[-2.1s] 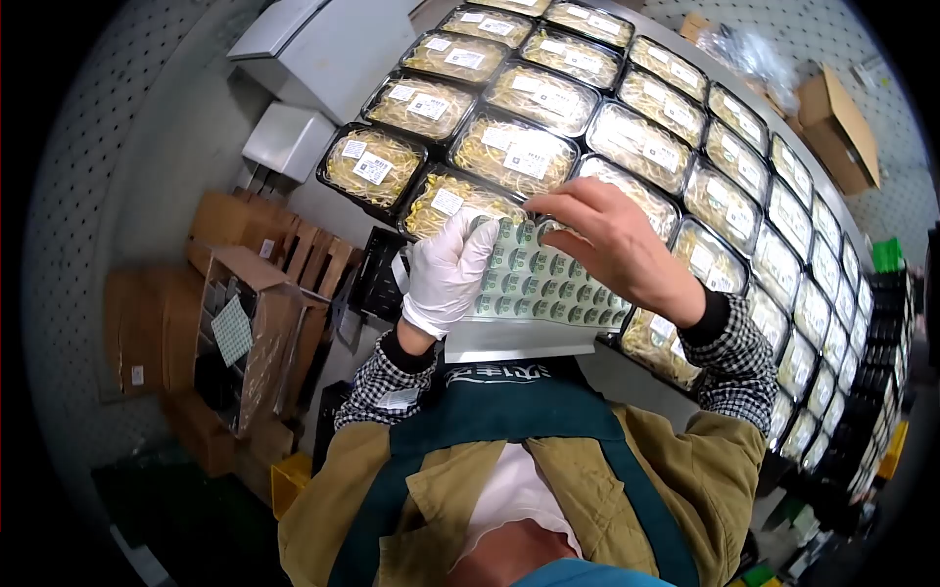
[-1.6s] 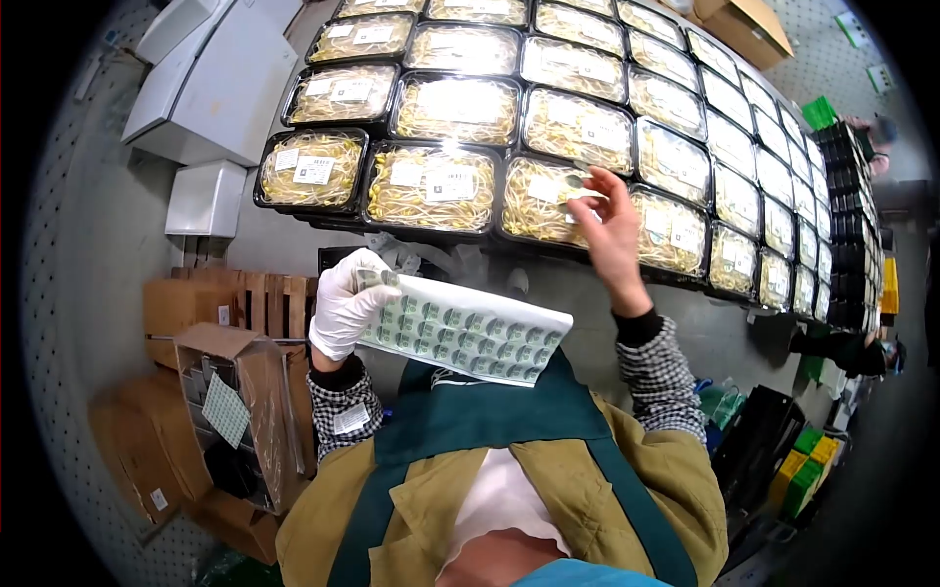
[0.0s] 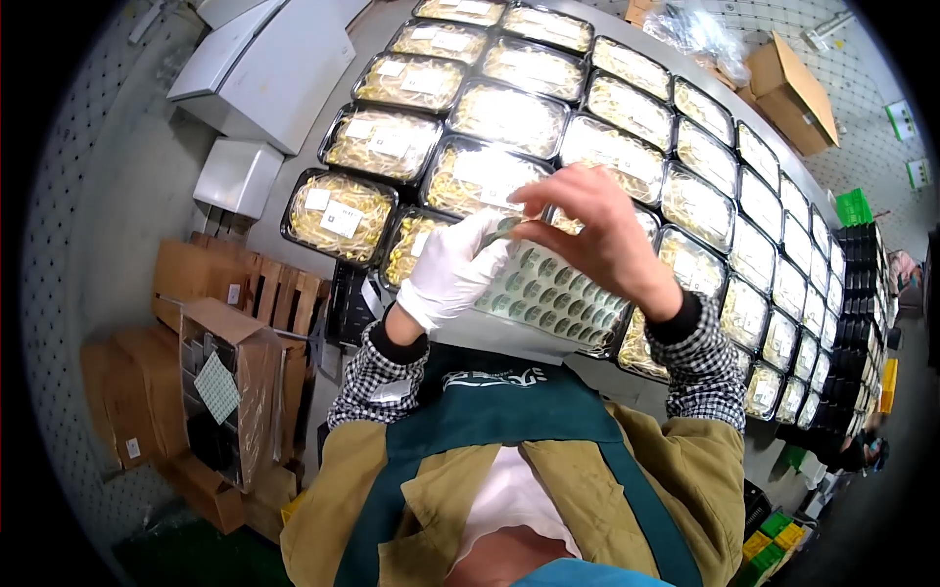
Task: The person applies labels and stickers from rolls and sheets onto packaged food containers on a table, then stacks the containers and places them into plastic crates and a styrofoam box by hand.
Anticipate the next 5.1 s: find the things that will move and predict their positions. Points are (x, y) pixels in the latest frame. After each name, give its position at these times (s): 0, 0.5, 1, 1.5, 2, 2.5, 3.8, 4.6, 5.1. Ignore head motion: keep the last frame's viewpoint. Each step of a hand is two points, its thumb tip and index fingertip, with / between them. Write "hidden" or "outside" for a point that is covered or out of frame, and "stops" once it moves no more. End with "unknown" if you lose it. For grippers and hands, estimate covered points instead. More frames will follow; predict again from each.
sheet of green round stickers: (546, 296) (556, 299) (517, 258) (459, 234) (401, 311) (347, 402) (344, 364) (364, 315) (369, 292)
left hand: (510, 243)/(512, 221) (508, 264)/(499, 246) (440, 233)/(424, 224) (375, 225)/(362, 219) (319, 307)/(316, 306) (289, 371)/(289, 368) (276, 342)/(276, 339) (283, 296)/(283, 295) (305, 259)/(306, 257)
right hand: (528, 223)/(526, 204) (625, 100)/(637, 88) (630, 64)/(632, 69) (585, 86)/(581, 99) (491, 251)/(506, 259) (415, 363)/(388, 360) (487, 175)/(501, 152) (490, 112)/(499, 117) (396, 193)/(392, 179)

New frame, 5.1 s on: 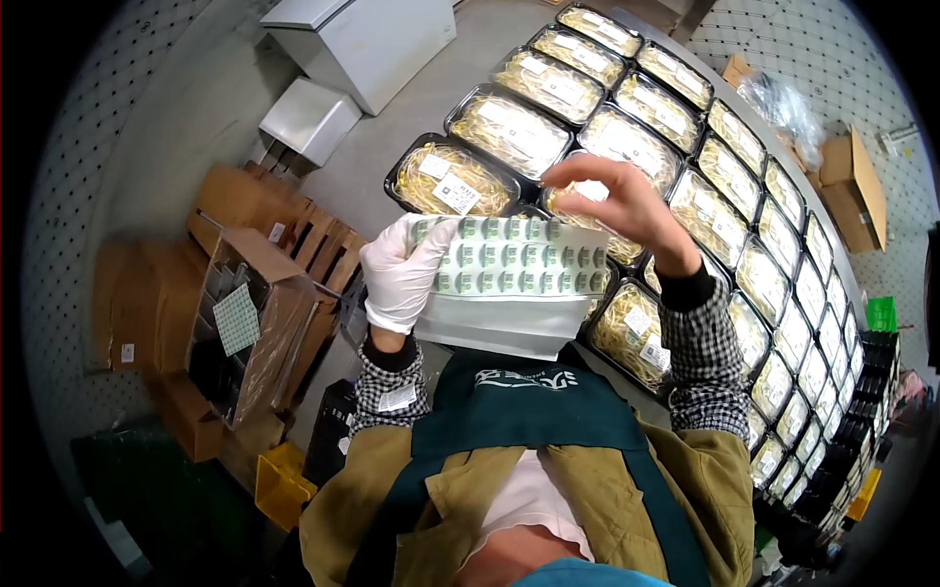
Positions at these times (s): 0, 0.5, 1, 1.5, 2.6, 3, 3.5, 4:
sheet of green round stickers: (508, 279) (528, 265) (513, 261) (500, 265) (480, 252) (466, 296) (478, 318) (460, 327)
left hand: (450, 225)/(446, 223) (459, 203)/(459, 209) (432, 209)/(430, 216) (410, 224)/(407, 235) (401, 222)/(404, 225) (385, 243)/(396, 264) (380, 280)/(393, 294) (362, 303)/(374, 315)
right hand: (561, 193)/(557, 178) (618, 153)/(618, 138) (657, 103)/(669, 84) (666, 70)/(681, 63) (460, 161)/(437, 142) (444, 257)/(412, 239) (565, 39)/(586, 23) (576, 48)/(585, 26)

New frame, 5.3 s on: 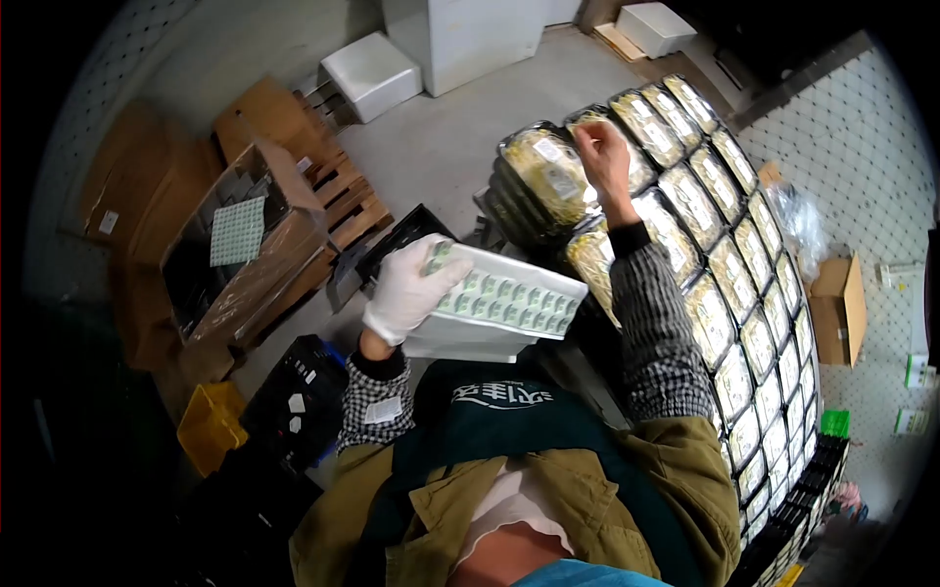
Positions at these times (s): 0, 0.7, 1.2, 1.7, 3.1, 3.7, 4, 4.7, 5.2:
sheet of green round stickers: (496, 302) (491, 294) (415, 310) (286, 244) (254, 175) stops
black tray of bean sprouts: (595, 264) (595, 264) hidden hidden (611, 275) (522, 342) (367, 480) (329, 568) outside
black tray of bean sprouts: (666, 343) (666, 343) hidden hidden (669, 358) (630, 394) (542, 407) (292, 574) outside
left hand: (467, 262)/(460, 257) (461, 275)/(450, 266) (332, 285)/(339, 286) (243, 286)/(242, 279) (597, 297)/(591, 277) (507, 397)/(477, 366) (365, 512)/(355, 510) (339, 581)/(347, 586) outside
right hand: (575, 139)/(577, 140) (458, 259)/(455, 252) (545, 157)/(556, 164) (562, 199)/(567, 188) (656, 389)/(643, 380) (637, 426)/(619, 403) (574, 429)/(549, 416) (291, 582)/(262, 570) outside

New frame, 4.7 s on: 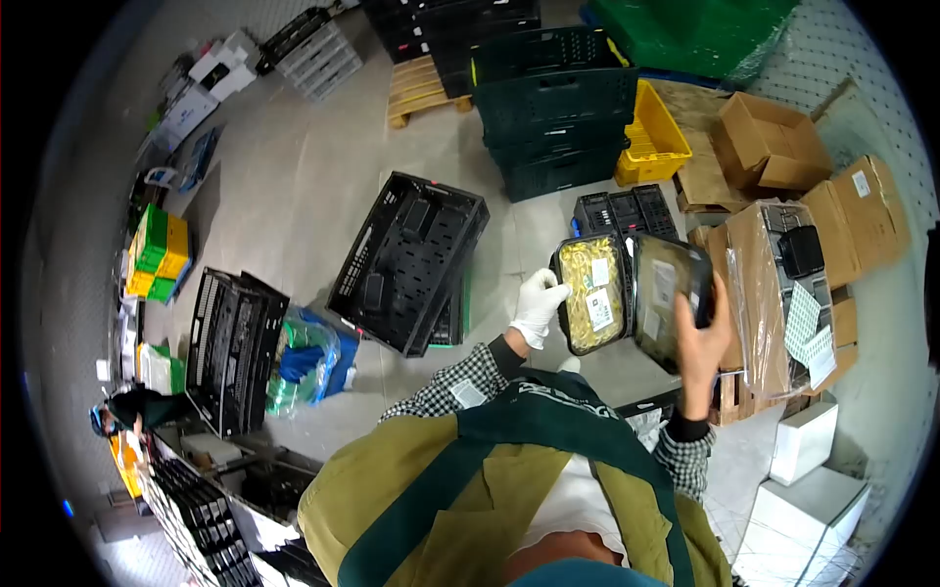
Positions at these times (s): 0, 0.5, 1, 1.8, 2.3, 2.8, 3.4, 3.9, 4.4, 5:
black tray of bean sprouts: (593, 292) (544, 169) (483, 57) (418, 9) (335, 6) outside outside outside outside outside
black tray of bean sprouts: (671, 301) (561, 135) (502, 51) outside outside outside outside outside outside outside
left hand: (569, 286)/(556, 292) (531, 206)/(528, 195) (488, 103)/(479, 104) (427, 48)/(418, 43) (339, 36)/(353, 34) (313, 12)/(310, 12) outside outside outside outside
right hand: (677, 302)/(711, 278) (592, 212)/(601, 161) (539, 97)/(555, 88) (462, 19)/(462, 18) (360, 20)/(366, 12) outside outside outside outside outside

